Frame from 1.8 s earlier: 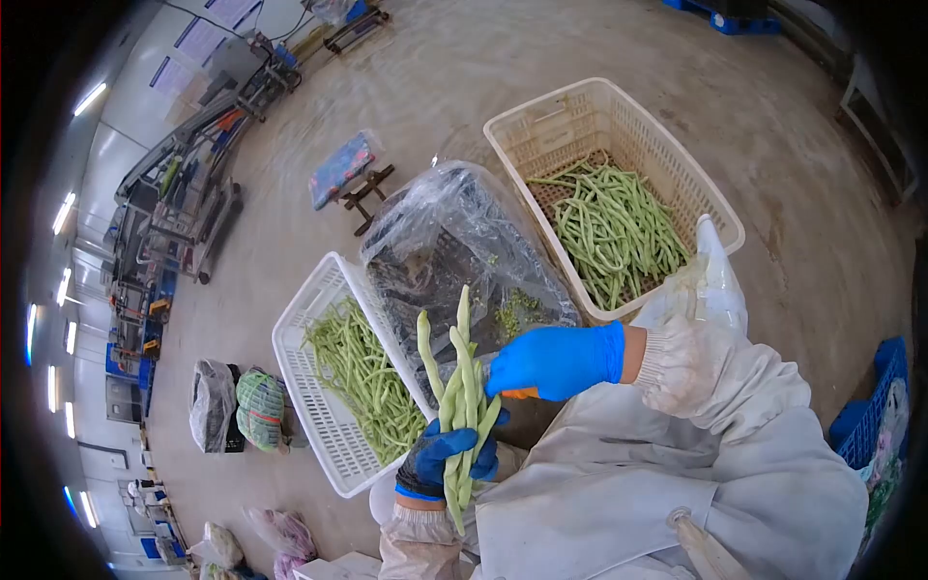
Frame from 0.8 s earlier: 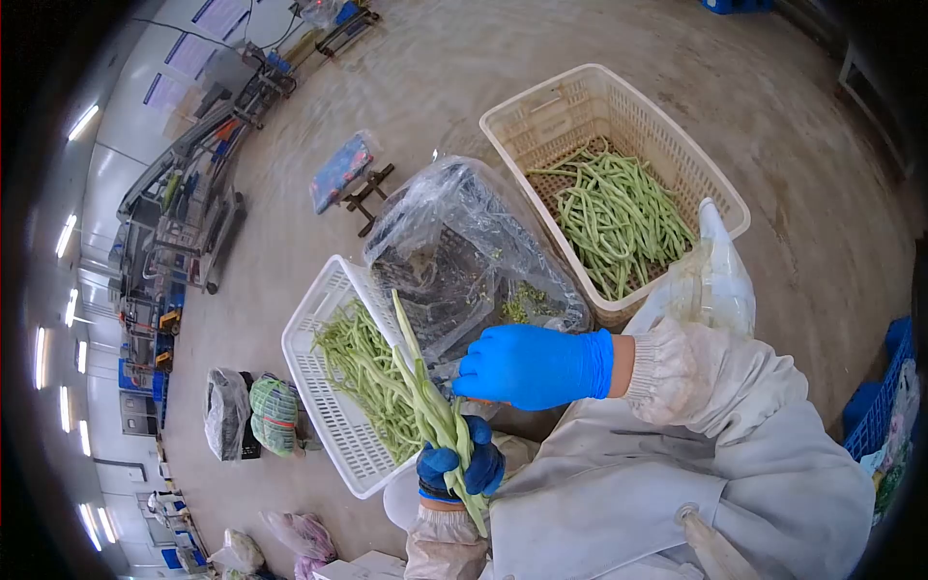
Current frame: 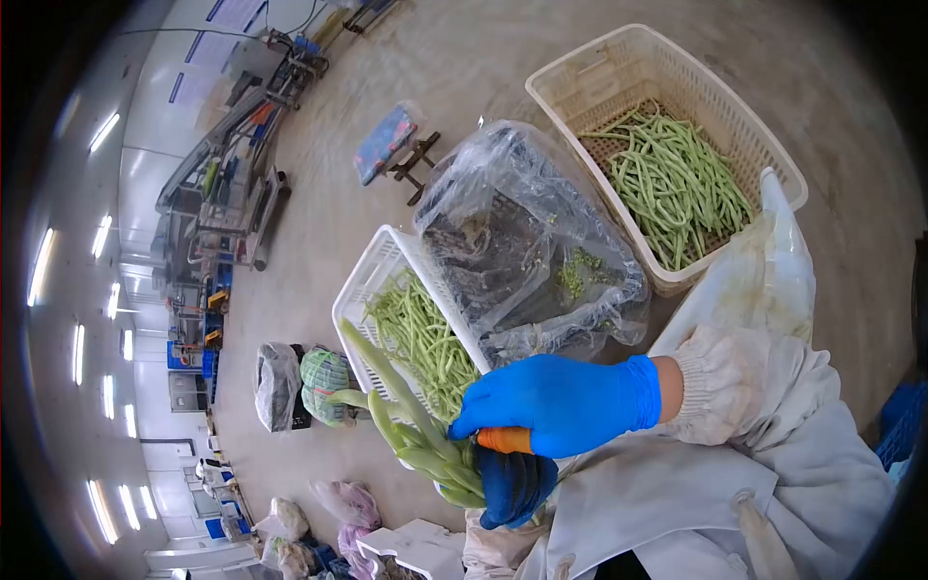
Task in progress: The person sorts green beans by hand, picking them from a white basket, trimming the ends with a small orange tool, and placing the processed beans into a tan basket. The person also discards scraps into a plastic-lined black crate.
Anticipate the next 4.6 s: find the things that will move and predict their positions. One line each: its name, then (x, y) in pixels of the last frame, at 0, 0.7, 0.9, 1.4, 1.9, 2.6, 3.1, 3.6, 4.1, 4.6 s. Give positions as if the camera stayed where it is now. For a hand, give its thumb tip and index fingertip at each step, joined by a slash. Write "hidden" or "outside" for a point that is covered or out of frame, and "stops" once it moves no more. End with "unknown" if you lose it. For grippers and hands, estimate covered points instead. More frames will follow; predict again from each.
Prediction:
large bunch of green beans: (428, 442) (449, 403) (449, 336) (482, 356) (498, 356) (511, 349) (469, 369) (457, 377) (468, 384) (464, 385)
small orange trimming tool: (503, 439) (556, 270) (589, 243) (555, 337) (542, 368) (569, 254) (554, 346) (522, 385) (552, 318) (532, 373)
left hand: (468, 495)/(503, 508) (478, 451)/(513, 421) (481, 364)/(450, 336) (485, 374)/(444, 330) (509, 376)/(465, 335) (517, 372)/(491, 344) (451, 357)/(455, 332) (467, 361)/(467, 342) (457, 367)/(455, 343) (450, 376)/(447, 348)
right hand: (487, 442)/(463, 431) (544, 273)/(537, 257) (578, 241)/(567, 196) (535, 322)/(498, 277) (529, 370)/(511, 356) (563, 263)/(559, 249) (540, 345)/(531, 334) (516, 383)/(518, 378) (546, 299)/(532, 288) (523, 370)/(511, 350)

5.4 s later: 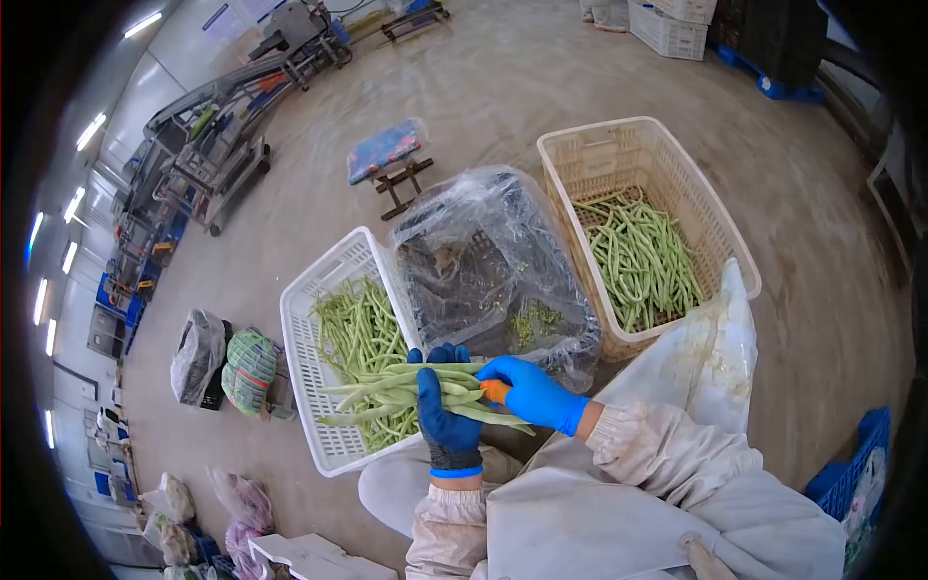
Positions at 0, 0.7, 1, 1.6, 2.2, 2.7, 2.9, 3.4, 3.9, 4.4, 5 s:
large bunch of green beans: (423, 391) (434, 381) (438, 377) (446, 383) (420, 395) (421, 396) (400, 398) (405, 404) (438, 412) (458, 397) (454, 395)
small orange trimming tool: (494, 390) (495, 387) (516, 364) (561, 312) (521, 407) (532, 347) (553, 313) (489, 400) (511, 407) (534, 356) (524, 387)
right hand: (486, 389)/(479, 378) (490, 388)/(481, 380) (504, 394)/(492, 392) (554, 292)/(543, 278) (512, 405)/(501, 391) (535, 342)/(527, 334) (551, 303)/(542, 281) (480, 401)/(468, 397) (508, 393)/(502, 389) (523, 355)/(514, 348) (554, 295)/(546, 266)

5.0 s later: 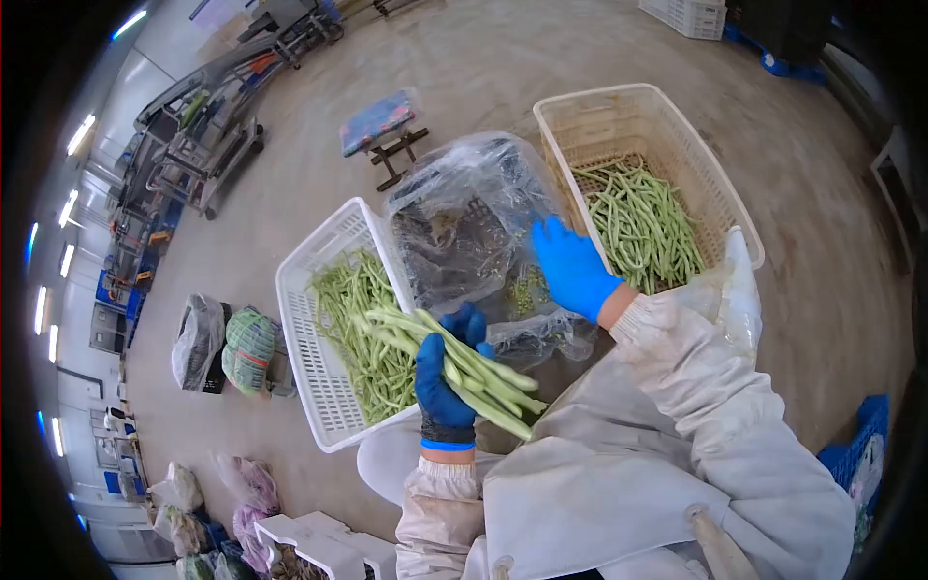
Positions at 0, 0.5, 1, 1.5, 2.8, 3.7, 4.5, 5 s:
large bunch of green beans: (450, 362) (406, 363) (404, 365) (405, 358) (393, 360) (350, 355) (366, 350) (335, 359)
small orange trimming tool: (521, 353) (514, 376) (512, 367) hidden (510, 377) (566, 283) (474, 363) (591, 262)
left hand: (430, 339)/(448, 317) (386, 348)/(394, 321) (396, 346)/(398, 321) (427, 338)/(423, 324) (381, 339)/(384, 324) (307, 353)/(317, 339) (324, 346)/(336, 329) (290, 369)/(298, 356)
right hand: (552, 258)/(543, 229) (507, 372)/(498, 369) (500, 362)/(491, 361) (522, 346)/(521, 341) (510, 376)/(495, 371) (560, 265)/(559, 242) (470, 359)/(467, 354) (571, 270)/(567, 257)

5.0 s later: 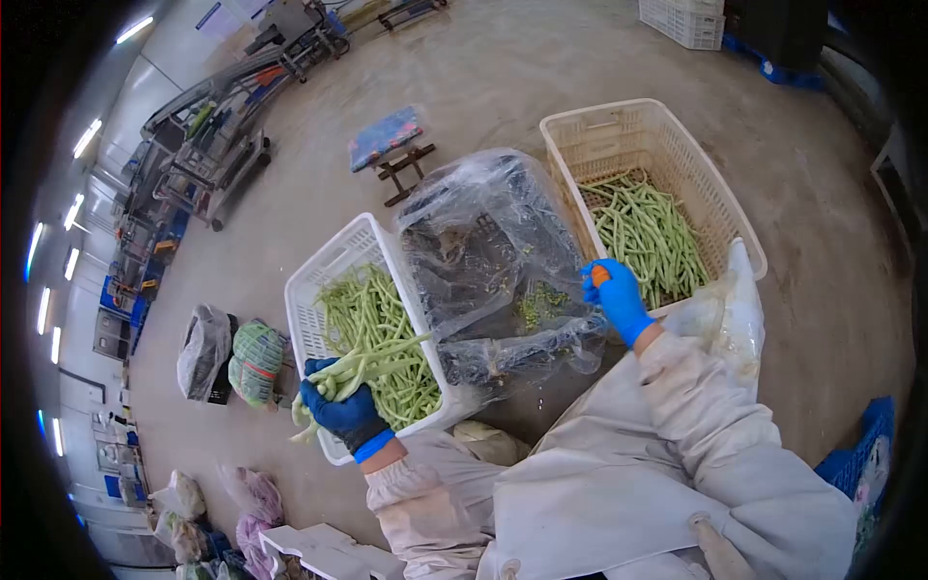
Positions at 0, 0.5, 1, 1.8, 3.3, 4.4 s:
large bunch of green beans: (348, 373) (361, 379) (360, 381) (429, 364) (381, 361) (399, 366)
small orange trimming tool: (599, 277) (492, 366) (502, 357) (564, 243) (533, 297) (494, 288)
single green bean: hidden (415, 373) (425, 366) (554, 321) (554, 321) (512, 308)
left hand: (303, 382)/(311, 369) (309, 380)/(313, 356) (317, 378)/(319, 367) (434, 350)/(441, 324) (394, 354)/(397, 347) (409, 360)/(414, 351)
right hand: (580, 285)/(575, 272) (481, 369)/(464, 364) (492, 358)/(482, 353) (547, 247)/(531, 240) (530, 297)/(533, 304) (484, 292)/(490, 305)

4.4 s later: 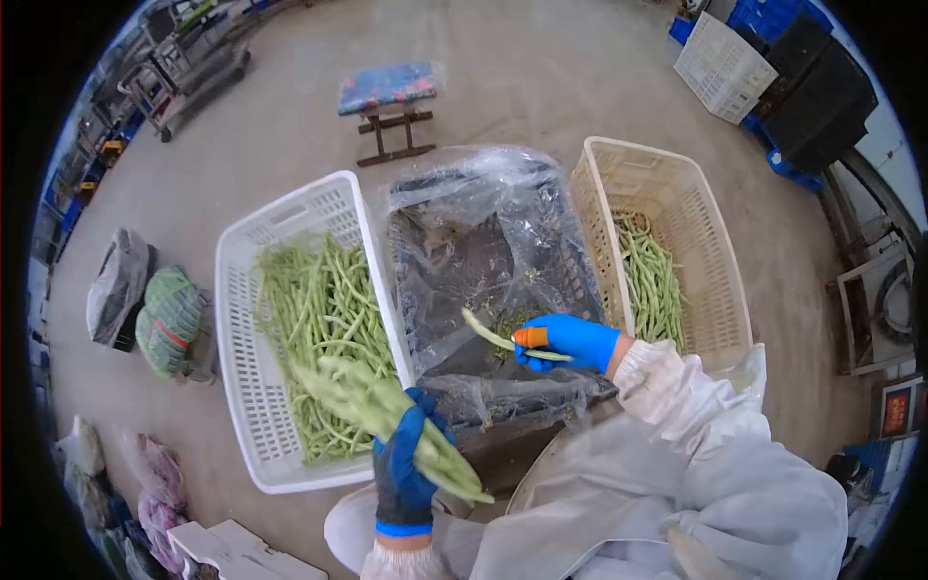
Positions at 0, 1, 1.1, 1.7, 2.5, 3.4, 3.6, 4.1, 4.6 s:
large bunch of green beans: (392, 420) (399, 499) (399, 486) (391, 513) (323, 471) (570, 401) (695, 280) hidden hidden
small orange trimming tool: (531, 338) (578, 479) (562, 468) (649, 378) (674, 434) (650, 449) (634, 408) (625, 424) (605, 403)
single green bean: (508, 344) (448, 416) (444, 412) hidden hidden hidden hidden hidden hidden
left hand: (412, 419)/(409, 399) (440, 486)/(418, 449) (422, 473)/(418, 441) (358, 495)/(360, 467) (293, 450)/(297, 430) (606, 404)/(593, 370) (725, 316)/(707, 285) (365, 316)/(351, 301) (343, 376)/(317, 352)
right hand: (517, 341)/(519, 357) (573, 484)/(554, 468) (558, 469)/(549, 450) (645, 374)/(632, 363) (665, 433)/(642, 432) (643, 446)/(616, 462) (631, 404)/(609, 415) (617, 416)/(604, 422) (597, 395)/(583, 394)

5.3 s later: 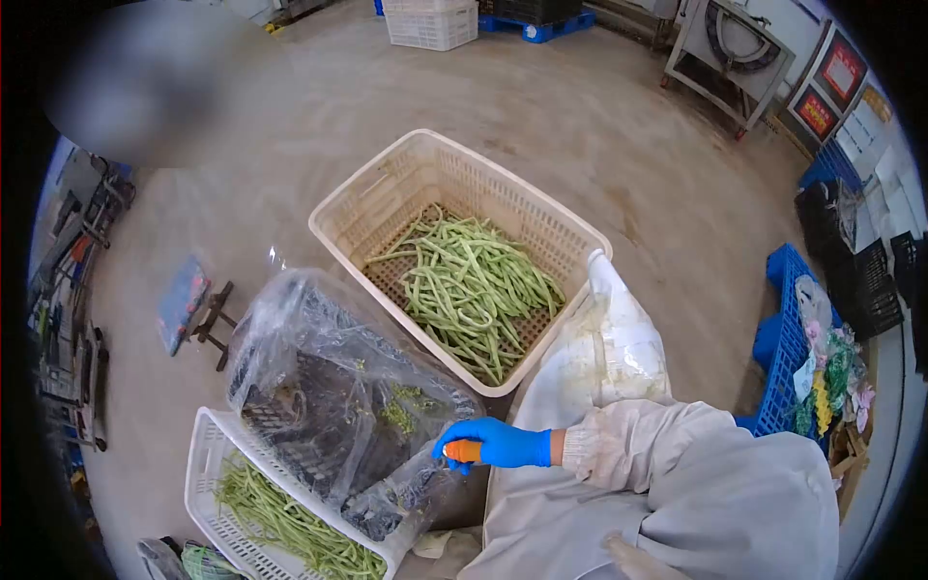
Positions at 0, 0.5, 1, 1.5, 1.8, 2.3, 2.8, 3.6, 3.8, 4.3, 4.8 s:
small orange trimming tool: (449, 455) (444, 461) (423, 437) (404, 414) (401, 440) (408, 391) (414, 351) (411, 399) (410, 413) (409, 443) (419, 445)
small bunch of green beans: hidden (351, 552) (383, 539) (377, 534) (392, 536) (385, 526) (354, 505) (408, 505) (397, 456) (318, 483) (312, 509)

